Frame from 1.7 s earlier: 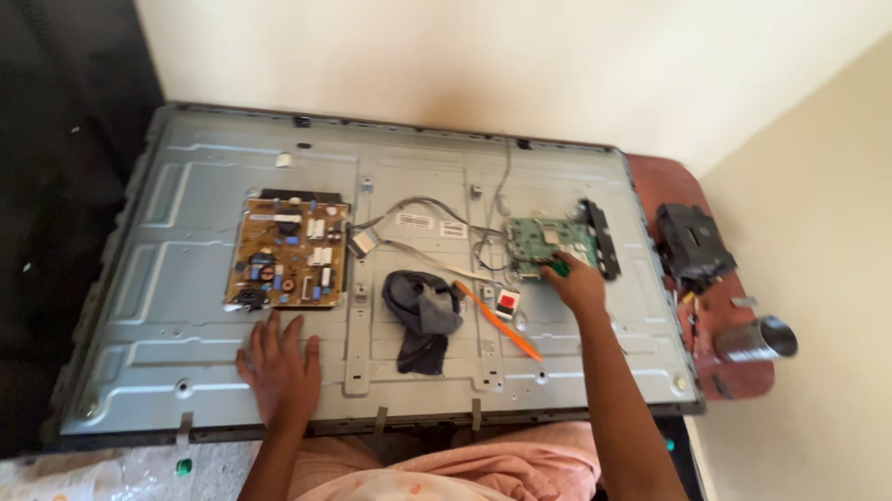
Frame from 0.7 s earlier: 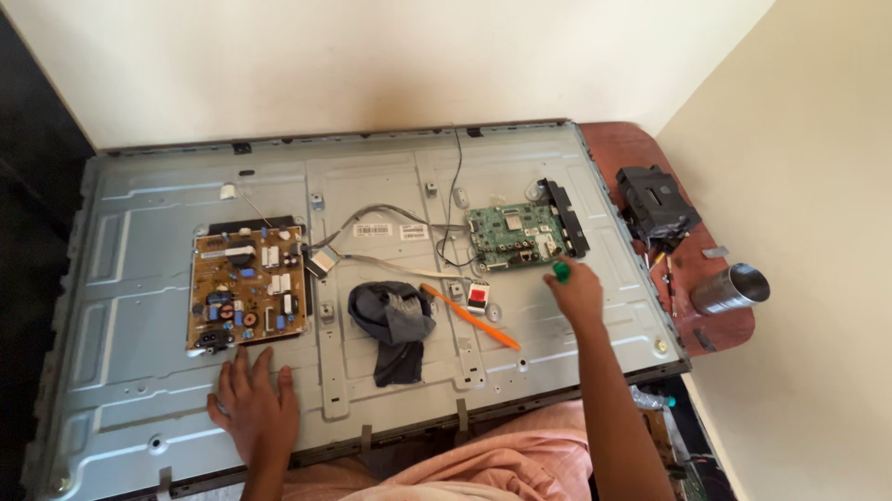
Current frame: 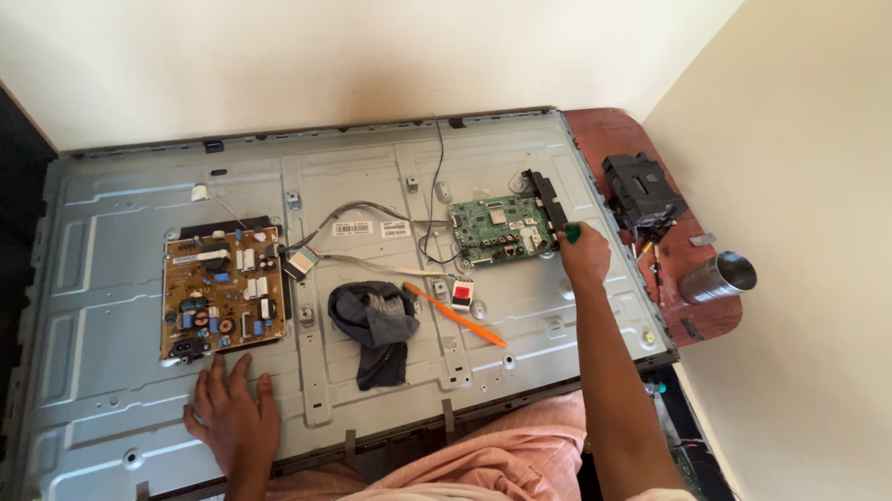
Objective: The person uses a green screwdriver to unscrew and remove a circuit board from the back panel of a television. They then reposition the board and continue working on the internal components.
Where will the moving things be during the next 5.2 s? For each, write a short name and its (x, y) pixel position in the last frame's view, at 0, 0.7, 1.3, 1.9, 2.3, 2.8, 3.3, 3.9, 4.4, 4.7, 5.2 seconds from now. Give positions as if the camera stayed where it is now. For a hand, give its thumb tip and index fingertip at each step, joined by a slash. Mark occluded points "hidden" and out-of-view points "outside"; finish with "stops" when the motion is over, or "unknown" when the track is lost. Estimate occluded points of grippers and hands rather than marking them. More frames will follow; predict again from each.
green-handled screwdriver: (570, 234) (568, 233) (571, 239) (567, 234) (565, 235) (559, 225) (559, 229) (557, 231) (483, 271) stops
right hand: (558, 233)/(569, 227) (557, 234)/(568, 233) (560, 241)/(572, 241) (556, 237)/(568, 234) (553, 233)/(566, 232) (546, 225)/(559, 223) (546, 229)/(560, 227) (544, 233)/(554, 220) (476, 277)/(472, 264) (479, 273)/(472, 264) (483, 281)/(471, 271)

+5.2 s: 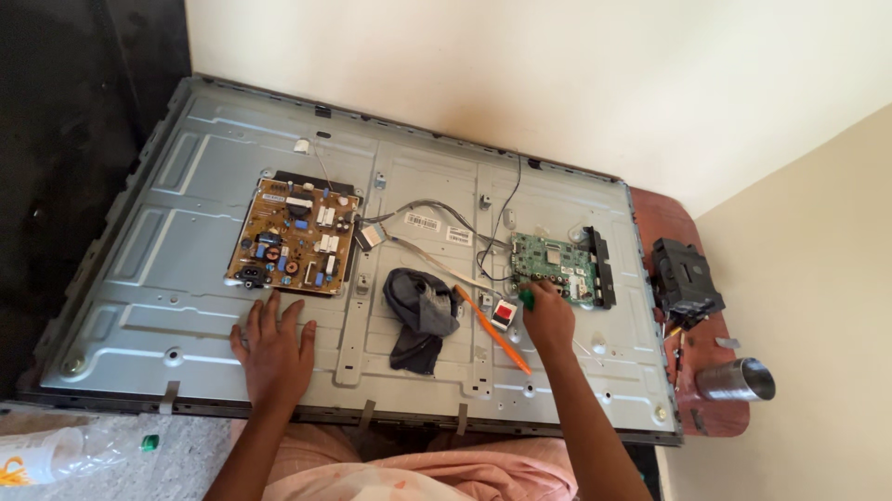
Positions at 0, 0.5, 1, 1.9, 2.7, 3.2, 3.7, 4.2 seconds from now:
green-handled screwdriver: (525, 296) (529, 292) (572, 276) (544, 262) (547, 262) (545, 257) (551, 255) (552, 256)
right hand: (529, 303)/(520, 290) (524, 294)/(523, 282) (572, 253)/(584, 238) (548, 247)/(558, 236) (546, 239)/(558, 237) (545, 242)/(562, 227) (557, 234)/(569, 213) (561, 235)/(565, 218)

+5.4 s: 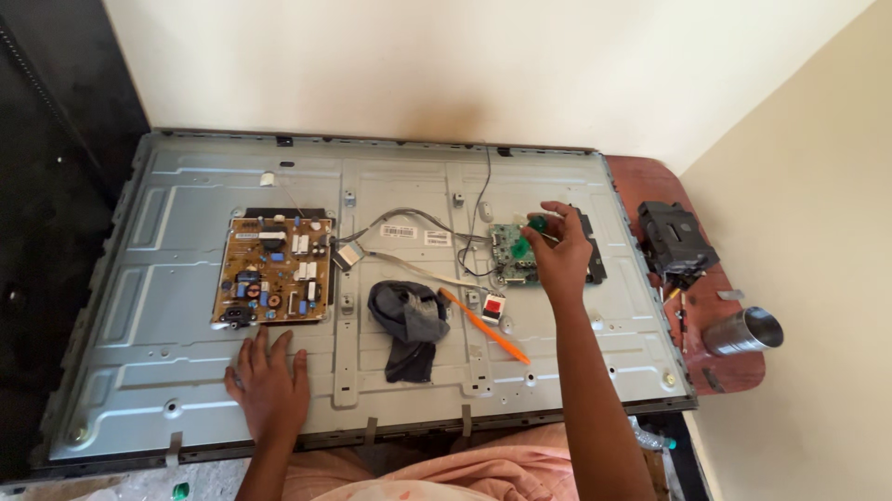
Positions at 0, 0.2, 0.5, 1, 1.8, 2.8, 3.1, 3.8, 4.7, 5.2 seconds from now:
right hand: (526, 228)/(542, 206) (523, 226)/(532, 210) (528, 230)/(527, 209) (523, 226)/(534, 211) (526, 232)/(528, 212) (520, 233)/(531, 218) (518, 233)/(531, 228) (522, 238)/(540, 220) stops

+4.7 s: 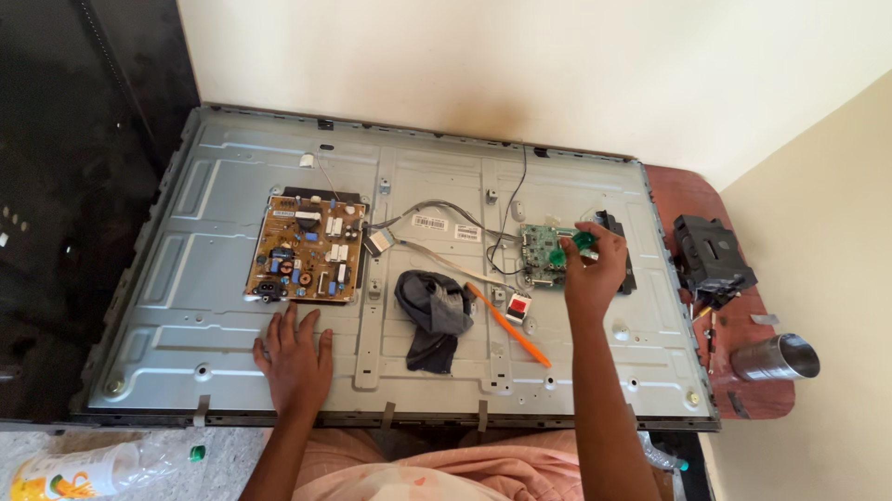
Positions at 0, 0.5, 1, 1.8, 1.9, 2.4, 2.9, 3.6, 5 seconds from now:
green-handled screwdriver: (559, 256) (560, 258) (555, 253) (560, 248) (564, 246) (558, 243) (561, 245) (559, 246) (398, 334)
left hand: (327, 334)/(315, 312) (328, 333)/(316, 311) (396, 305)/(387, 277) (577, 250)/(588, 230) (570, 247)/(586, 221) (576, 244)/(562, 225) (574, 247)/(570, 227) (571, 249)/(576, 221) (366, 303)/(371, 307)
right hand: (564, 241)/(577, 224) (567, 234)/(575, 227) (556, 240)/(571, 220) (552, 258)/(563, 240) (558, 258)/(562, 241) (551, 260)/(557, 241) (553, 261)/(557, 242) (554, 263)/(558, 245) (589, 287)/(597, 290)

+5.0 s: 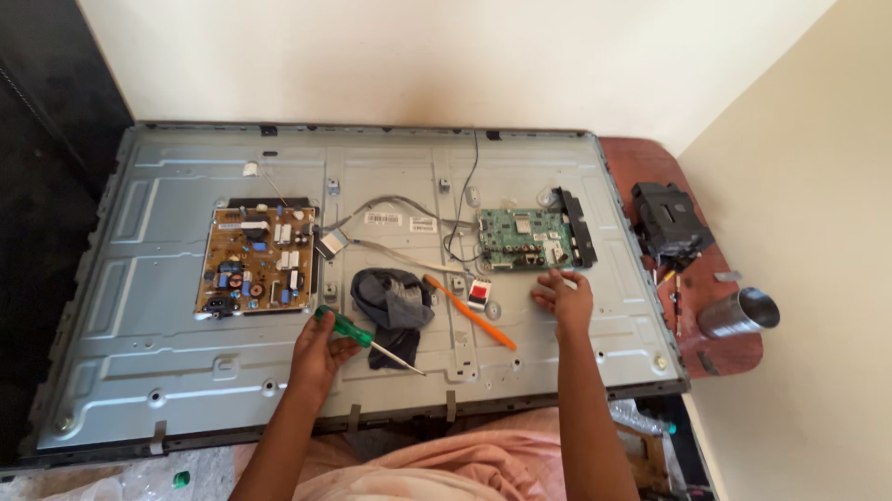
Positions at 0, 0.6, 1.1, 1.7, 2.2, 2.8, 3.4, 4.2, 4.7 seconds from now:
right hand: (554, 270)/(563, 272) (542, 261)/(561, 261) (593, 263)/(610, 257) (578, 247)/(584, 247) stops

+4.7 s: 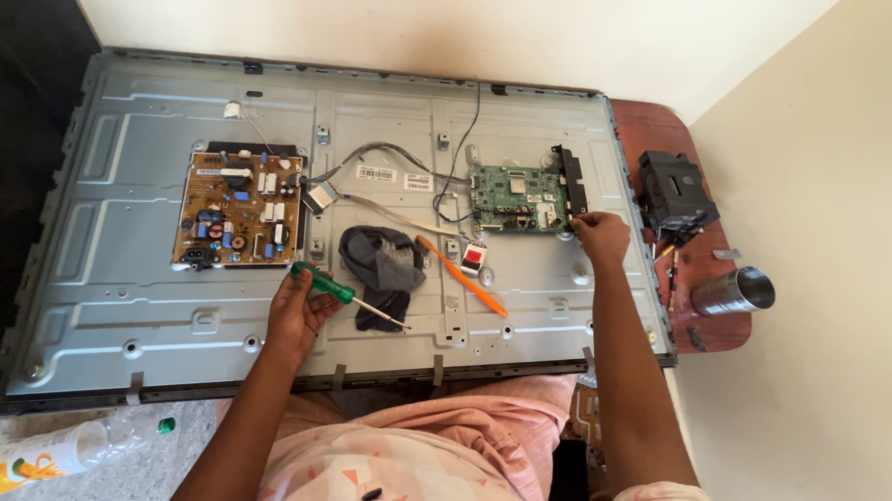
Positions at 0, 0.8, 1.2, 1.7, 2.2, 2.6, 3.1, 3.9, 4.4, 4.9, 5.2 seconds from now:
green circuit board with black bracket: (523, 196) (523, 196) (523, 196) (523, 196) (524, 198) (525, 196) (523, 203) (522, 212) (524, 216) (527, 215) (531, 219)
right hand: (573, 221)/(577, 220) (524, 218)/(523, 211) (488, 233)/(484, 226) (496, 231)/(491, 223) (503, 232)/(496, 217) (508, 227)/(498, 219) (502, 242)/(492, 232) (507, 252)/(497, 244) (501, 250)/(493, 245) (560, 223)/(584, 199) (568, 236)/(599, 212)

